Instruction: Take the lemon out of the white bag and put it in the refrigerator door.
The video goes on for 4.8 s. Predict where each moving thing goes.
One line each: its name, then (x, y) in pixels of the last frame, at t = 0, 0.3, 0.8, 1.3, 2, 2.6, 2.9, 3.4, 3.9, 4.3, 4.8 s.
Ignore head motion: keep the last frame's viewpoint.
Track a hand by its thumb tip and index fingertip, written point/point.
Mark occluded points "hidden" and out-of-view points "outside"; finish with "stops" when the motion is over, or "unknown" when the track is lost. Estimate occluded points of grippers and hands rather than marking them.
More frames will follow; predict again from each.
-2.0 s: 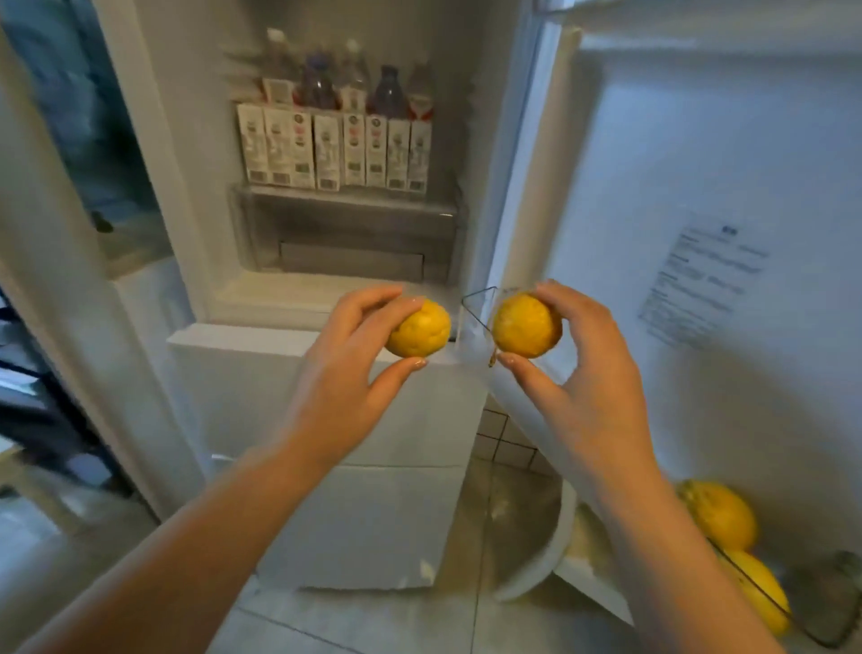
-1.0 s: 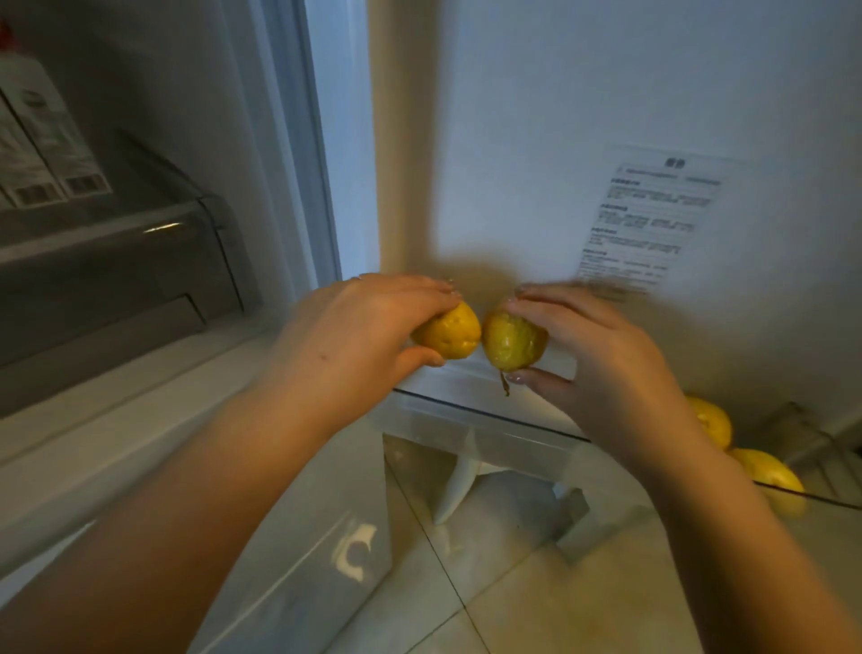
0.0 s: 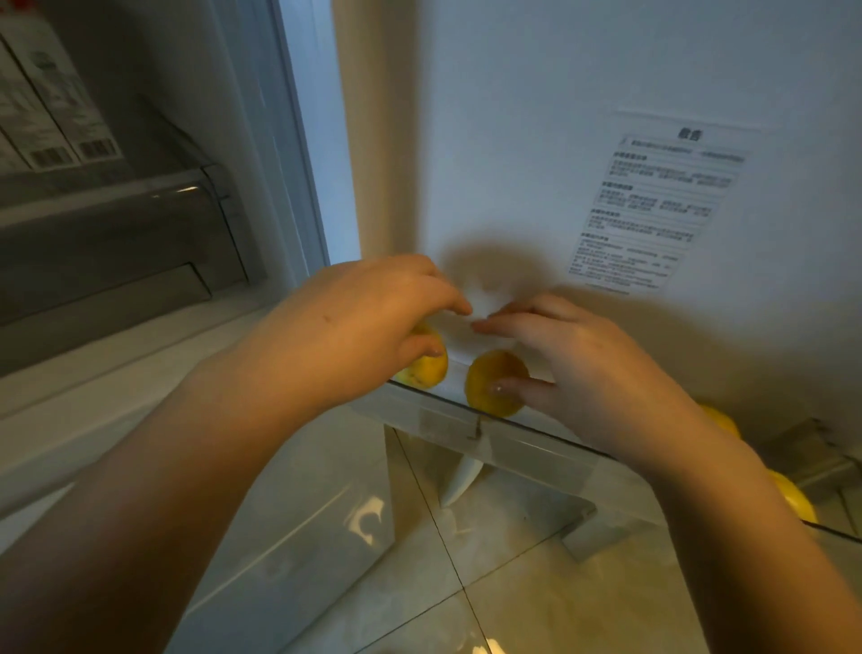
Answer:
yellow lemon with stem: (496, 383) (674, 468) (674, 468) (674, 468) hidden hidden hidden hidden hidden hidden hidden
white plastic bag: hidden hidden hidden outside outside outside outside outside outside outside (840, 259)
left hand: (454, 339)/(489, 292) (465, 349)/(465, 284) outside/(514, 556) outside outside outside outside outside outside outside outside/(849, 260)
right hand: (487, 381)/(460, 315) (508, 379)/(500, 299) outside/(610, 560) outside outside outside outside outside outside outside (854, 264)/(826, 258)

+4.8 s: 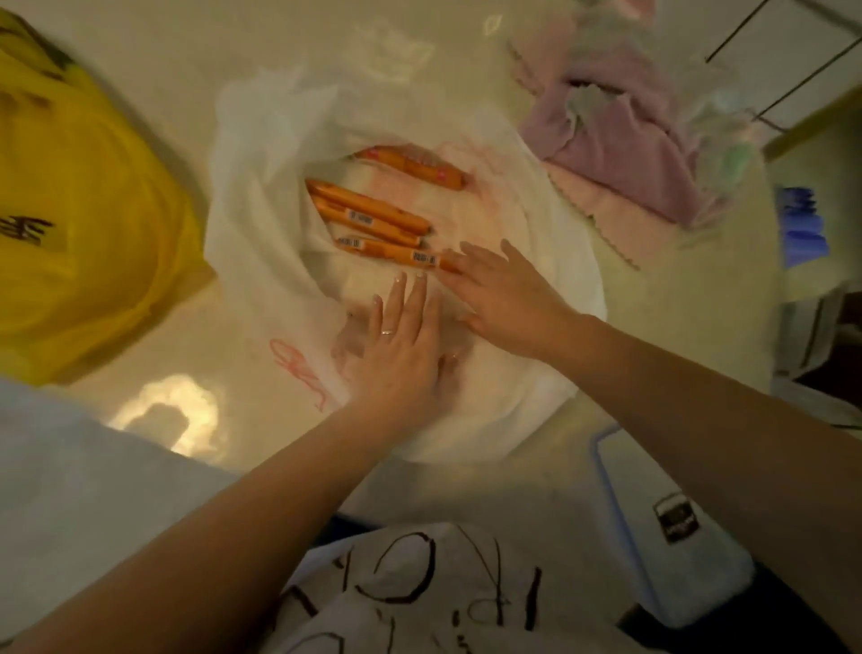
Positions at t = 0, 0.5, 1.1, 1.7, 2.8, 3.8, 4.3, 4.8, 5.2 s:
orange-yellow lemon: hidden hidden hidden (513, 425) (407, 352) hidden hidden hidden hidden
speckled yellow lemon: hidden (531, 369) (538, 386) (539, 395) (488, 338) hidden hidden hidden hidden
white plastic bag: (401, 263) (450, 295) (483, 340) (493, 397) stops
left hand: (459, 343)/(432, 288) (538, 400)/(512, 343) (539, 416)/(524, 410) (533, 447)/(517, 392) (423, 380)/(401, 316) unknown
right hand: (453, 310)/(435, 262) (524, 377)/(509, 305) (533, 384)/(525, 360) (537, 416)/(534, 363) (477, 372)/(490, 295) unknown

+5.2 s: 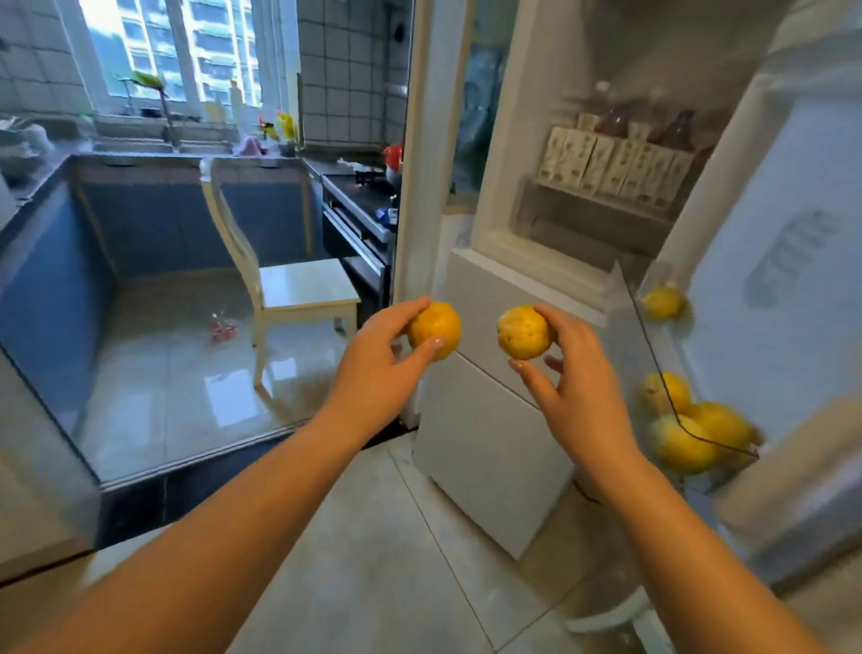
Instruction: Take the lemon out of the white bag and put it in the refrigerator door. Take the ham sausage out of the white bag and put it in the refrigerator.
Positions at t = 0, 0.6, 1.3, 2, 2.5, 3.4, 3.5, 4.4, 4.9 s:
orange-yellow lemon: (435, 329) (576, 245) (670, 265) (664, 328) (653, 334) (653, 334) (653, 334) hidden hidden
speckled yellow lemon: (524, 332) (638, 247) (696, 290) (675, 361) (682, 365) (682, 365) (682, 365) hidden hidden
left hand: (439, 335)/(432, 289) (573, 246)/(579, 213) (650, 267)/(696, 242) (648, 320)/(690, 326) (663, 300)/(704, 298) (494, 422)/(538, 428) (463, 464)/(509, 477) outside unknown
right hand: (510, 360)/(531, 306) (615, 266)/(655, 225) (669, 307)/(708, 267) (659, 372)/(681, 335) (683, 342)/(701, 307) (483, 470)/(538, 475) (443, 518)/(499, 531) outside unknown

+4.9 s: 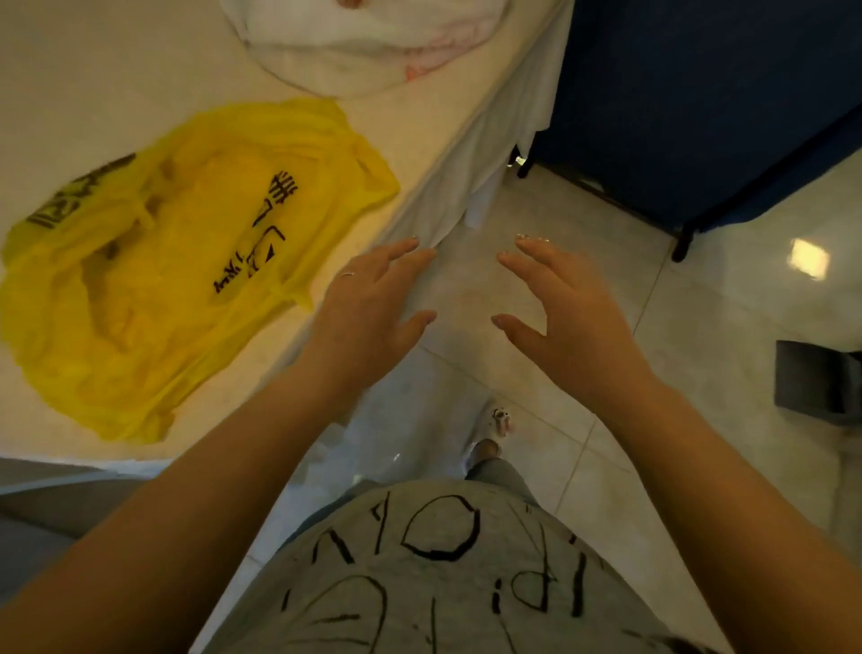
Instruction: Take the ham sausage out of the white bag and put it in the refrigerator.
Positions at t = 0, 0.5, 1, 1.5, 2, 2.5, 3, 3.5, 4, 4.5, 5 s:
pair of orange ham sausages: hidden (338, 11) (338, 11) (338, 11) (338, 11) (338, 11) (332, 17) (333, 20) (333, 14) (331, 19) (337, 30)
pair of orange ham sausages: hidden (310, 15) (310, 15) (310, 15) (310, 15) (310, 15) (295, 20) (293, 23) (296, 33) (309, 27) (305, 28)
white plastic bag: (366, 38) (366, 38) (366, 38) outside (387, 43) (376, 74) (377, 96) stops
left hand: (430, 314)/(423, 249) (480, 109)/(460, 58) outside outside (353, 24)/outside (330, 31)/(270, 1) (327, 21)/(320, 15) (332, 36)/(319, 17) (330, 10)/(320, 23) (329, 27)/(319, 27) (340, 31)/(318, 21)
right hand: (495, 318)/(504, 255) (536, 93)/(524, 47) outside outside outside outside outside outside (311, 6)/(289, 11) (329, 1)/outside (326, 14)/(310, 10)

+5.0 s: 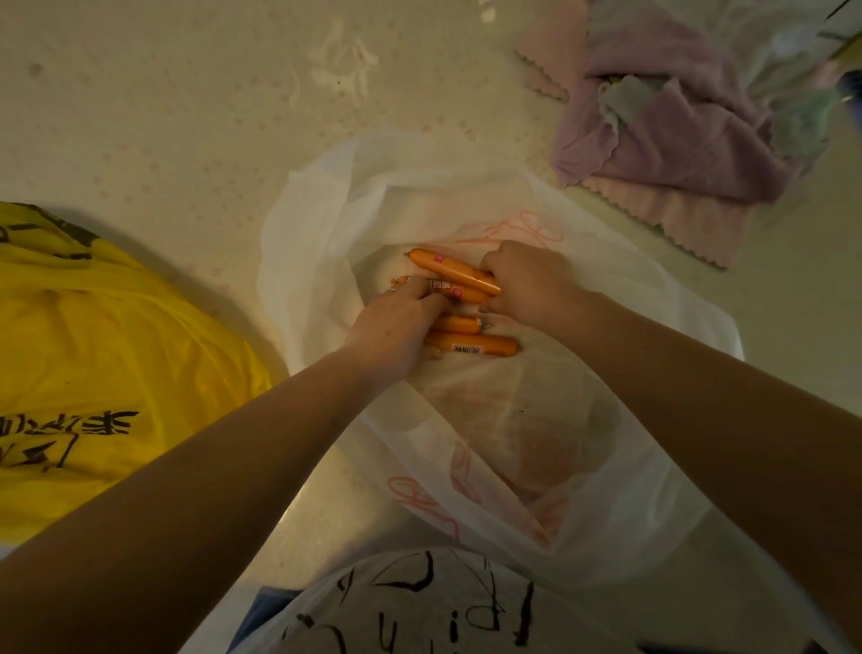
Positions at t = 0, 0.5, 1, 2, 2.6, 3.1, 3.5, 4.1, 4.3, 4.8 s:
pair of orange ham sausages: (451, 334) (455, 324) (427, 245) outside outside hidden hidden hidden hidden hidden
pair of orange ham sausages: (458, 278) (478, 260) (564, 213) outside outside hidden hidden hidden hidden hidden
left hand: (442, 343)/(451, 303) (444, 326)/(446, 309) (452, 246)/(446, 231) outside unknown
right hand: (478, 302)/(482, 273) (497, 292)/(497, 262) (547, 250)/(544, 217) outside outside unknown

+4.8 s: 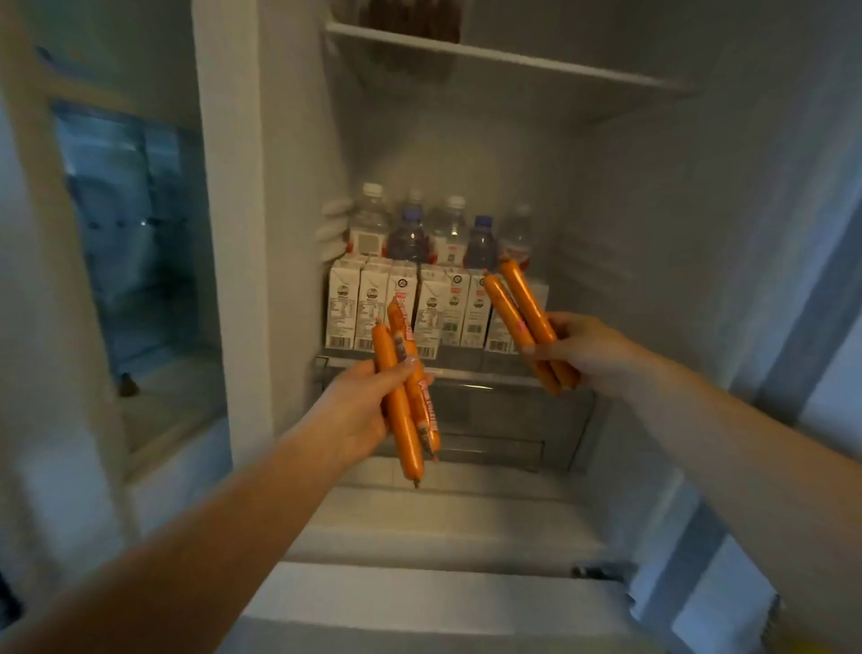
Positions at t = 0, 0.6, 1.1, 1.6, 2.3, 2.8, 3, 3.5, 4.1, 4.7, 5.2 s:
pair of orange ham sausages: (407, 391) (416, 402) (421, 403) (426, 409) (460, 372) (497, 312) (512, 325) (510, 358) (499, 366) (490, 364) (491, 365)
pair of orange ham sausages: (531, 328) (492, 338) (483, 353) (482, 354) (500, 354) (490, 350) stops
left hand: (414, 363)/(415, 357) (423, 375)/(427, 366) (427, 378)/(432, 368) (434, 382)/(437, 374) (476, 351)/(478, 343) (522, 312)/(520, 299) (520, 343)/(524, 326) (522, 369)/(530, 350) (503, 421)/(497, 364) (496, 406)/(492, 341) (481, 401)/(482, 357)
right hand: (520, 352)/(516, 328) (509, 349)/(495, 325) (505, 362)/(493, 345) (510, 361)/(512, 352) (518, 363)/(517, 353) (556, 289)/(557, 244) (544, 326)/(538, 294) (533, 371)/(528, 351) (528, 379)/(529, 368) (521, 360)/(523, 343) (531, 360)/(535, 330)

